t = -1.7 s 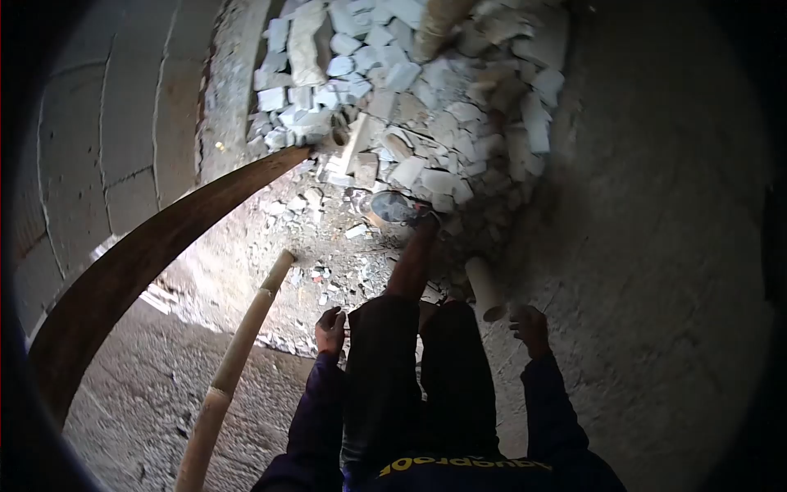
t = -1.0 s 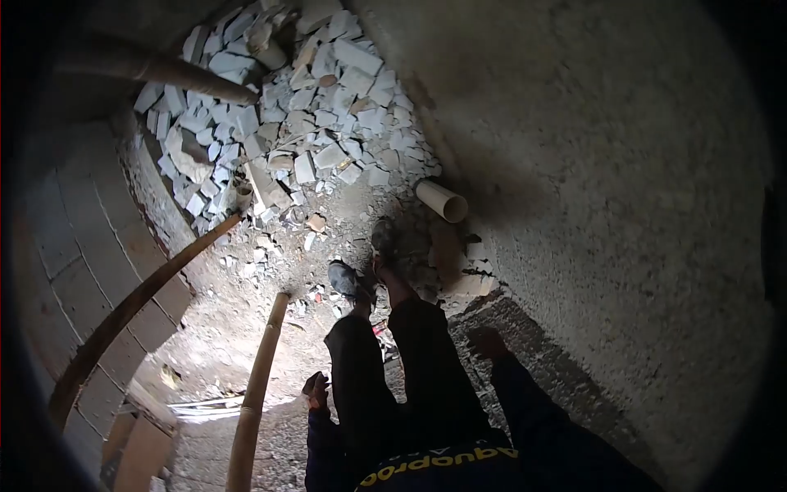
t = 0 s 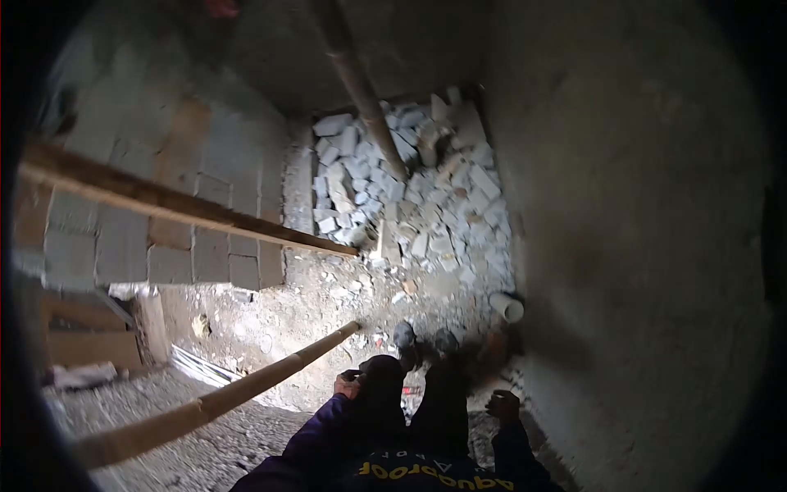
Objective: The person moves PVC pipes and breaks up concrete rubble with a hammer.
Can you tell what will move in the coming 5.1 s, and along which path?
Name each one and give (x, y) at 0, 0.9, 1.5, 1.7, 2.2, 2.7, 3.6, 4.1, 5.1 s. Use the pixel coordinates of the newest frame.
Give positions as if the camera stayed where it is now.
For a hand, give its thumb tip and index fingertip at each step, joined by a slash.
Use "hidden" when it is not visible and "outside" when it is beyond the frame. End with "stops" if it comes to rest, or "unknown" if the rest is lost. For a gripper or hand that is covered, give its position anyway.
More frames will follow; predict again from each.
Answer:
crumpled paper cement bag: hidden hidden (189, 240) (189, 240) (189, 240) (189, 240) (189, 240) (189, 240) (136, 284)
left hand: (366, 376)/(362, 374) (356, 438)/(358, 442) (318, 456)/(313, 456) (297, 457)/(297, 455) (232, 446)/(236, 447) (219, 423)/(222, 425) (192, 407)/(194, 409) (166, 386)/(167, 390) (124, 320)/(126, 321)
right hand: (492, 395)/(493, 392) (473, 371)/(478, 368) (388, 380)/(399, 378) (328, 395)/(337, 395) (256, 413)/(262, 416) (222, 370)/(224, 372) (140, 306)/(143, 307) (169, 256)/(174, 255) (126, 293)/(126, 291)

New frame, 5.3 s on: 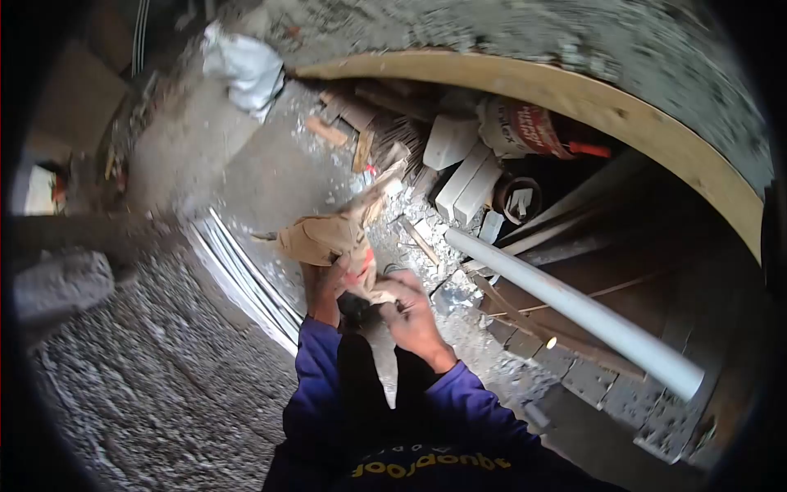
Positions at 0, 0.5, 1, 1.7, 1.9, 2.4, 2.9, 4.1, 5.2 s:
crumpled paper cement bag: (338, 236) (411, 278) (540, 375) (554, 464) (530, 486) outside outside outside (555, 444)
left hand: (345, 266)/(330, 244) (394, 322)/(367, 271) (569, 423)/(579, 388) (568, 478)/(573, 467) (548, 490)/(556, 470) outside outside outside (560, 445)/(560, 442)
right hand: (388, 303)/(379, 290) (511, 378)/(560, 336) (576, 409)/(580, 390) outside/(562, 485) outside outside outside outside (560, 447)/(562, 446)

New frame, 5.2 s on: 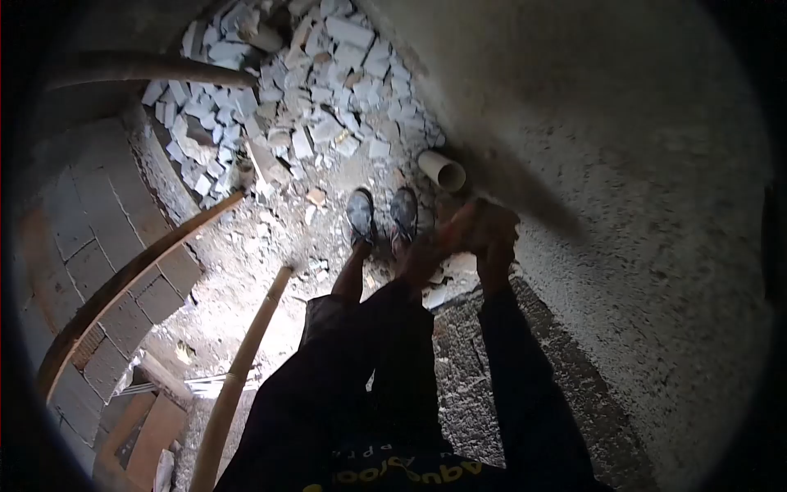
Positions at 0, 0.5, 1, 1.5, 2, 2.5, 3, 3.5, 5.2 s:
crumpled paper cement bag: (480, 228) (458, 179) (455, 174) (448, 164) (452, 162) (451, 165) (455, 166) (457, 170) (457, 179)
left hand: (449, 254)/(448, 236) (444, 191)/(438, 190) (436, 187)/(435, 186) (438, 188)/(436, 182) (448, 168)/(436, 160) (450, 171)/(447, 166) (453, 174)/(451, 169) (453, 173)/(447, 165) (378, 224)/(373, 213)
right hand: (481, 237)/(496, 222) (463, 194)/(470, 179) (468, 177)/(483, 171) (451, 176)/(452, 158) (453, 179)/(460, 168) (459, 169)/(460, 163) (446, 176)/(447, 166) (445, 180)/(447, 173) (437, 163)/(440, 159)

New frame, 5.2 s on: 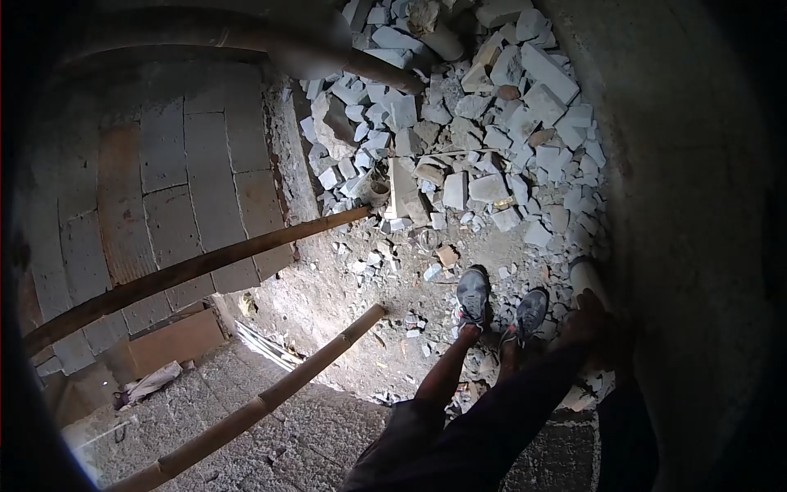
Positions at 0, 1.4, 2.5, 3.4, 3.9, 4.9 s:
crumpled paper cement bag: (605, 335) (602, 329) (591, 327) (600, 328) stops
left hand: (497, 324)/(498, 309) (609, 316)/(597, 302) (429, 349)/(425, 340) (304, 444)/(308, 437) (232, 437)/(234, 433) (205, 418)/(212, 409)
right hand: (597, 318)/(603, 312) (614, 314)/(625, 307) (595, 312)/(588, 322) outside unknown

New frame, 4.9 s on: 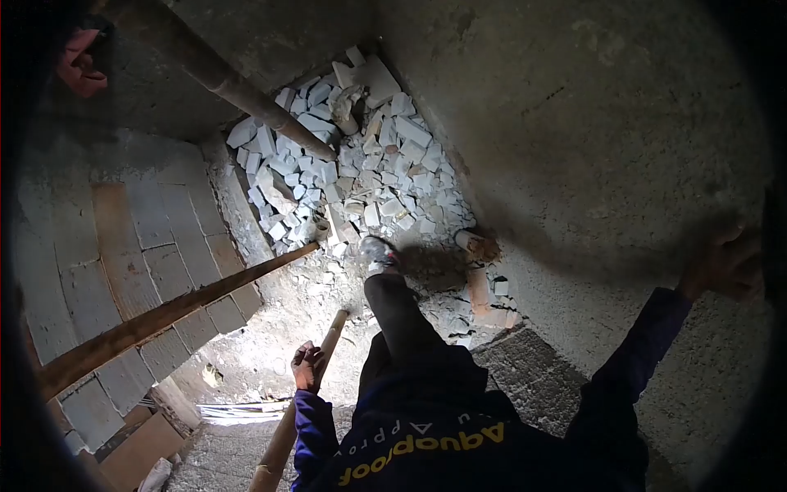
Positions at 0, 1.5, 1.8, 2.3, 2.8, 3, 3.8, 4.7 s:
left hand: (313, 348)/(311, 345) (356, 265)/(356, 260) (342, 292)/(343, 288) (347, 346)/(348, 343) (400, 357)/(400, 357) (425, 379)/(423, 376) (389, 411)/(387, 409) (404, 411)/(402, 410)
right hand: (736, 214)/(761, 225) (734, 209)/(762, 230) (735, 210)/(765, 230) (737, 229)/(767, 250) unknown

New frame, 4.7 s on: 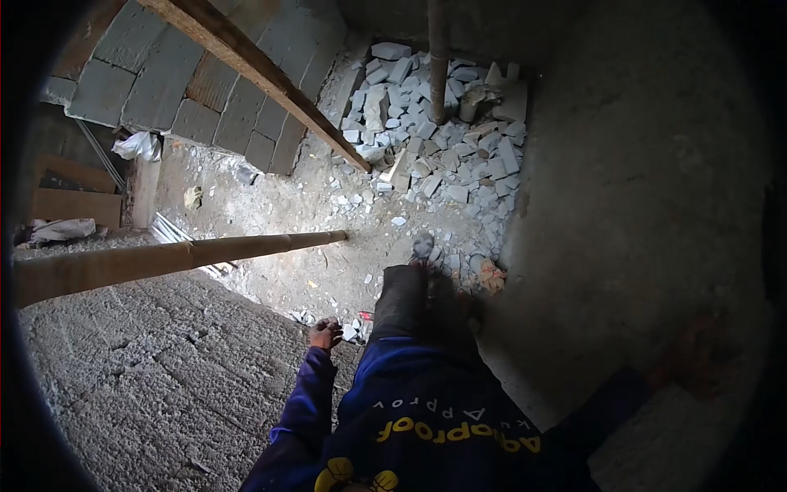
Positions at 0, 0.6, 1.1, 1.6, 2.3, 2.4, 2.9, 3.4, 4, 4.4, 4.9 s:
hoe with wooden handle: hidden hidden hidden hidden (220, 146) (220, 146) (220, 146) (219, 147) (217, 181) (250, 244) (305, 261)
left hand: (336, 323)/(335, 321) (337, 328)/(336, 327) (286, 319)/(285, 319) (305, 338)/(305, 335) (253, 349)/(253, 347) (244, 337)/(245, 335) (235, 336)/(236, 336) (222, 334)/(228, 335) (236, 338)/(239, 338) (272, 358)/(275, 357) (262, 317)/(267, 326)
right hand: (714, 309)/(733, 321) (714, 303)/(737, 326) (706, 299)/(733, 316) (559, 200)/(568, 188) (269, 306)/(272, 298) (248, 316)/(252, 308) (173, 231)/(174, 230) (169, 141)/(167, 132) (182, 208)/(181, 209) (209, 284)/(208, 285) (282, 319)/(288, 322)

